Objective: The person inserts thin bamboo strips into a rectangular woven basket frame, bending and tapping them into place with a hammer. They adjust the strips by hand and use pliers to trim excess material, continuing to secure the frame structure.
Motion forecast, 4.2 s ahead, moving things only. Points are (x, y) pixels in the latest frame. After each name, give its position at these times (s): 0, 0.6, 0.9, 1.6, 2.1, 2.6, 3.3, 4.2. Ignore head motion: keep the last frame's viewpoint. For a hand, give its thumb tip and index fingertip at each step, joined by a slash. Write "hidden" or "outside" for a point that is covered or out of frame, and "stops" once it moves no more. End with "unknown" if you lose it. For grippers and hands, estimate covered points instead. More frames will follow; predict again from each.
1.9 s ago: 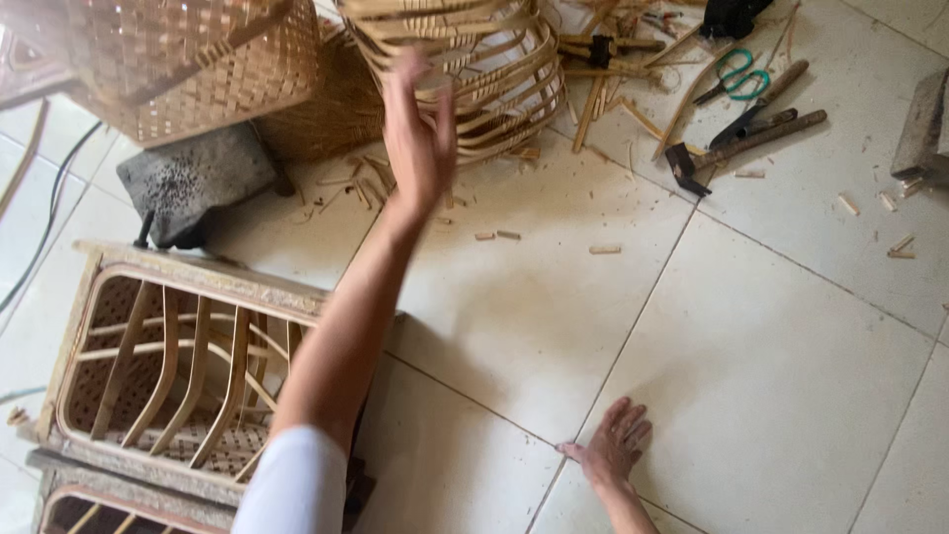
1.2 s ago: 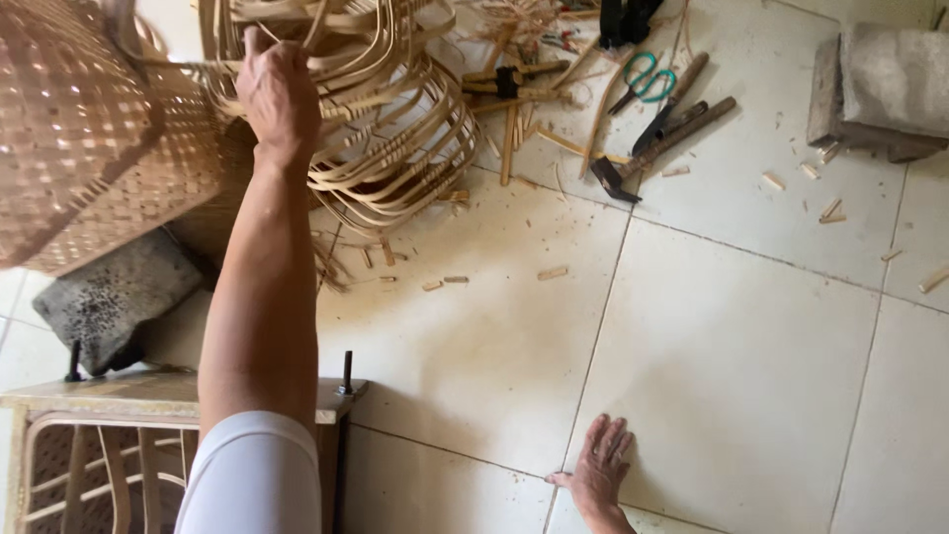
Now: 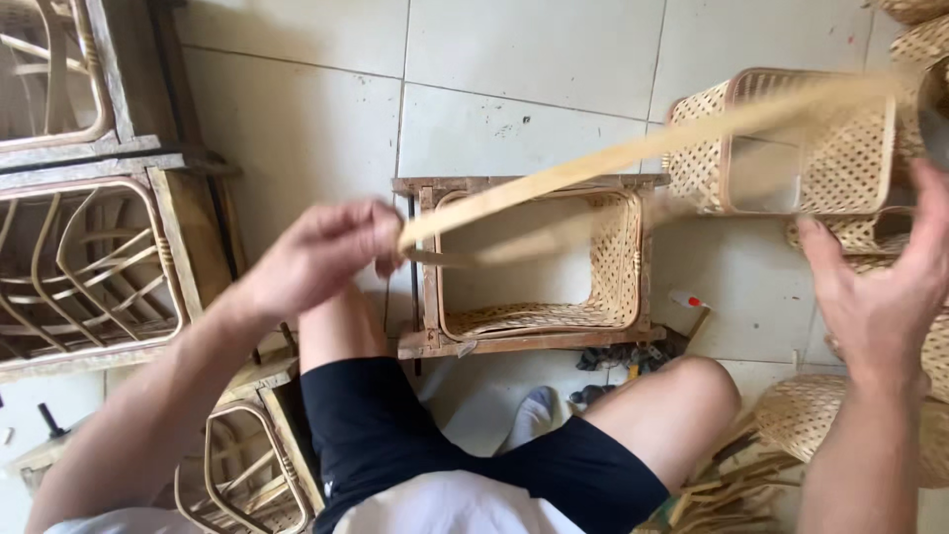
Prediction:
thin bamboo hoop: (645, 171) (636, 244) (622, 237) (639, 288) (620, 287) (603, 285) (589, 288) (575, 288)
wooden mold with woven basket: (534, 264) (582, 243) (586, 217) (583, 293) (589, 297) (579, 291) (570, 294) (570, 289)
left hand: (386, 243)/(400, 263) (465, 318)/(439, 248) (485, 307)/(440, 228) (510, 409)/(509, 343) (505, 386)/(478, 377) (485, 425)/(488, 366) (484, 418)/(483, 366) (479, 404)/(482, 369)
right hand: (826, 234)/(915, 192) (764, 244)/(756, 236) (737, 248)/(733, 240) (785, 309)/(775, 293) (754, 300)/(759, 285) (733, 241)/(753, 272) (736, 232)/(739, 257) (707, 303)/(712, 321)

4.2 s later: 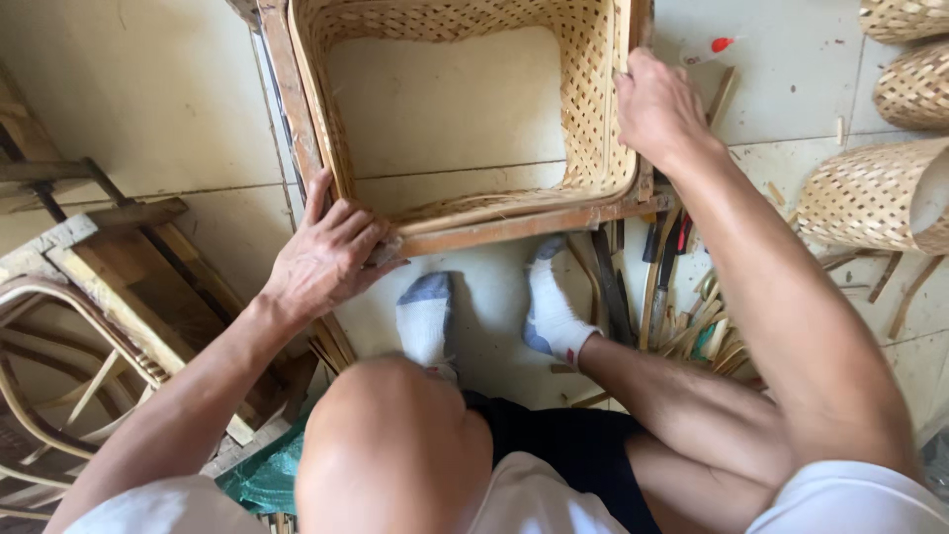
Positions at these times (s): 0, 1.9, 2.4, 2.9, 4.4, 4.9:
thin bamboo hoop: (467, 89) (495, 73) (490, 88) (486, 100) (473, 119) (468, 122)
wooden mold with woven basket: (463, 92) (490, 80) (483, 95) (479, 107) (464, 127) (459, 130)
left hand: (393, 260)/(383, 221) (308, 72)/outside (289, 32)/outside (288, 53)/(209, 3) (484, 34)/(496, 6) (489, 20)/outside

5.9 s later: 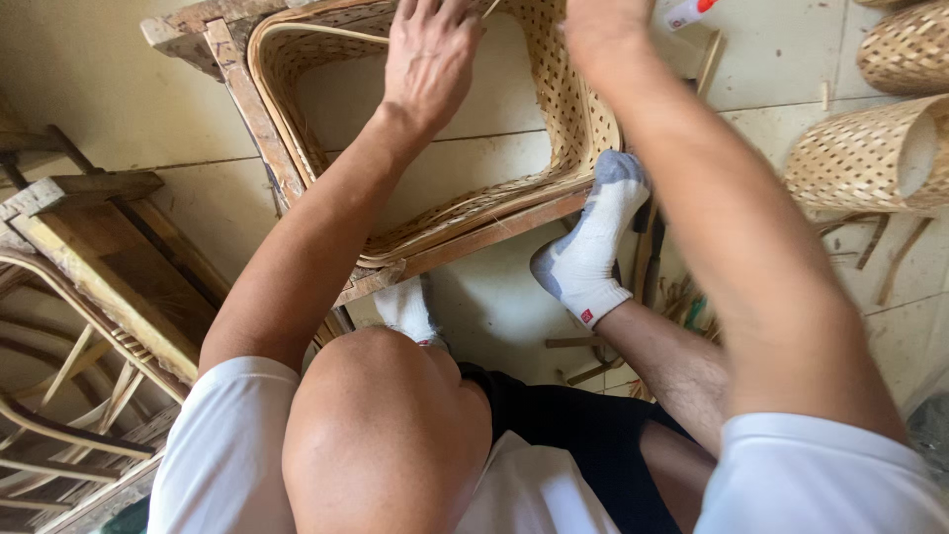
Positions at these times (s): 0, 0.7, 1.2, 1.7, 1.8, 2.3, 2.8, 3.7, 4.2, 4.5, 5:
thin bamboo hoop: (430, 107) (441, 126) (458, 115) (443, 120) (450, 129) (459, 131) (460, 128) (461, 136) (459, 143) (460, 130) (471, 141)
wooden mold with woven basket: (426, 116) (438, 131) (459, 119) (444, 123) (451, 131) (460, 132) (460, 128) (461, 136) (459, 143) (460, 130) (471, 141)
left hand: (465, 36)/(471, 26) (484, 36)/outside (488, 43)/outside (403, 299)/(378, 254) (388, 316)/(364, 280) (388, 317)/(353, 292) (481, 59)/outside (490, 58)/outside (485, 61)/outside (483, 50)/outside (484, 48)/outside
right hand: (585, 36)/(608, 20) (591, 216)/(574, 173) (507, 249)/(483, 195) (488, 251)/(483, 229) (488, 252)/(483, 231) (489, 249)/(487, 234) (452, 253)/(441, 238) (484, 259)/(481, 250) (481, 255)/(479, 249) (481, 289)/(436, 225) (466, 305)/(427, 242)

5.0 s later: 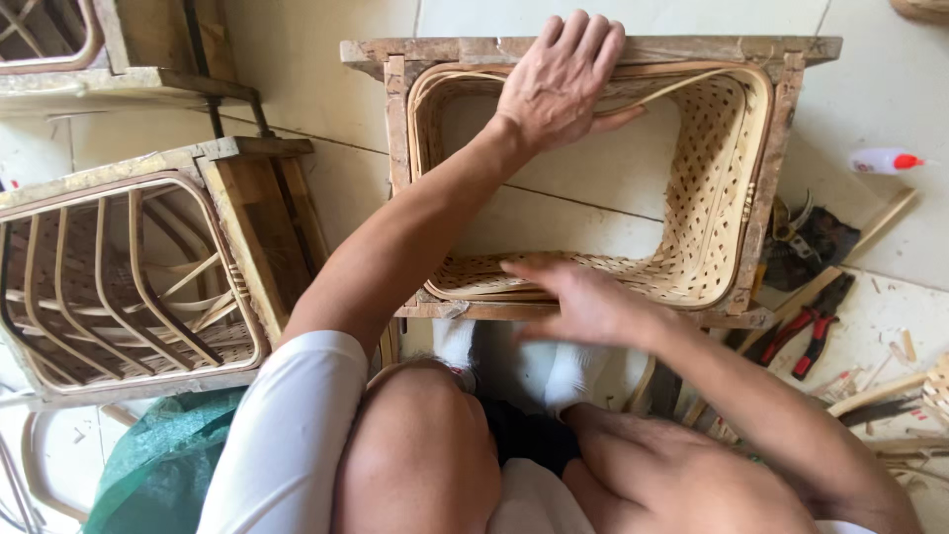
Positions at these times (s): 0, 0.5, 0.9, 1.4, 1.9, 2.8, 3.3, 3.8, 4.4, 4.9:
thin bamboo hoop: (586, 188) (585, 196) (583, 206) (580, 191) (584, 208) (581, 187) (581, 191) (583, 190) (584, 192) (568, 195)
wooden mold with woven basket: (586, 188) (585, 196) (583, 206) (580, 191) (584, 208) (581, 187) (581, 191) (583, 190) (584, 192) (568, 195)
left hand: (641, 107)/(601, 19) (638, 124)/(613, 29) (629, 126)/(606, 40) (627, 123)/(606, 45) (633, 122)/(612, 48) (640, 108)/(607, 38) (633, 103)/(600, 30) (639, 106)/(610, 40) (641, 116)/(624, 21) (634, 103)/(600, 48)
right hand: (512, 338)/(503, 264) (433, 180)/(434, 167) (430, 181)/(427, 171) (433, 180)/(433, 169) (438, 177)/(437, 167) (450, 203)/(451, 190) (443, 194)/(446, 169) (444, 199)/(444, 179) (440, 183)/(440, 169) (436, 201)/(434, 180)

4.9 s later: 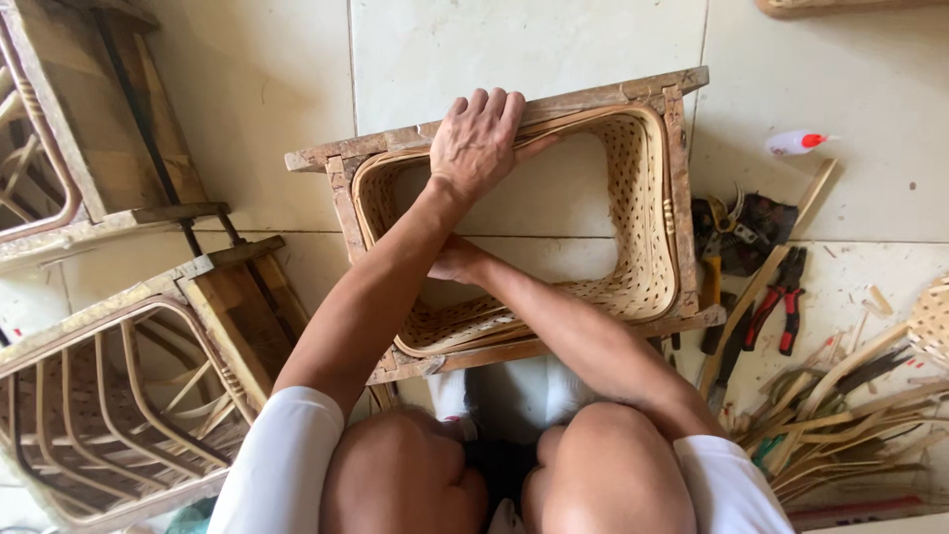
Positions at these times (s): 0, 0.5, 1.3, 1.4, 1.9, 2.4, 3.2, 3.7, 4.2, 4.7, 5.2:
left hand: (549, 138)/(507, 100) (546, 143)/(508, 87) (552, 149)/(501, 86) (556, 139)/(501, 87) (545, 136)/(495, 97) (542, 144)/(494, 95) (543, 353)/(544, 301) (539, 351)/(548, 315) (538, 340)/(544, 311) (543, 345)/(530, 302) (581, 124)/(537, 80)
right hand: (403, 261)/(400, 242) (612, 212)/(680, 165) (547, 313)/(563, 233) (499, 375)/(492, 290) (503, 362)/(496, 311) (496, 370)/(490, 299) (414, 243)/(411, 239) (351, 250)/(371, 241) (353, 246)/(365, 241) (518, 191)/(522, 182) (531, 338)/(525, 285)

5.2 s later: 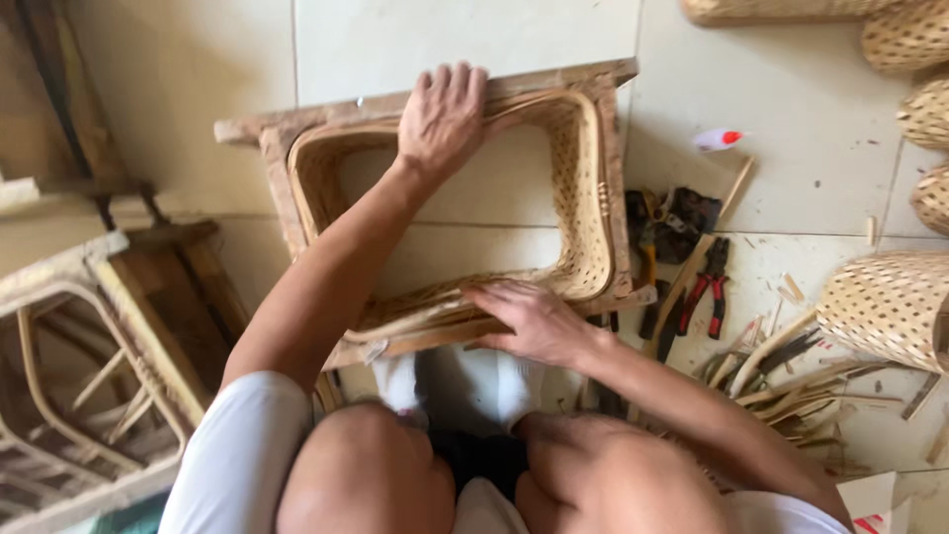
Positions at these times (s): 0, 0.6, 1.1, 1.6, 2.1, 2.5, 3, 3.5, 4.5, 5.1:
left hand: (514, 126)/(470, 84) (503, 135)/(461, 72) (513, 338)/(498, 297) (521, 156)/(475, 71) (511, 121)/(462, 80) (508, 124)/(459, 79) (510, 123)/(458, 78) (504, 120)/(460, 77) (531, 304)/(524, 297) (525, 338)/(514, 281)
right hand: (477, 334)/(469, 282) (583, 191)/(601, 184) (574, 181)/(593, 180) (579, 185)/(617, 170) (467, 349)/(438, 286) (465, 351)/(445, 302) (459, 347)/(442, 299) (570, 168)/(611, 168) (548, 177)/(619, 165) (561, 251)/(589, 204)

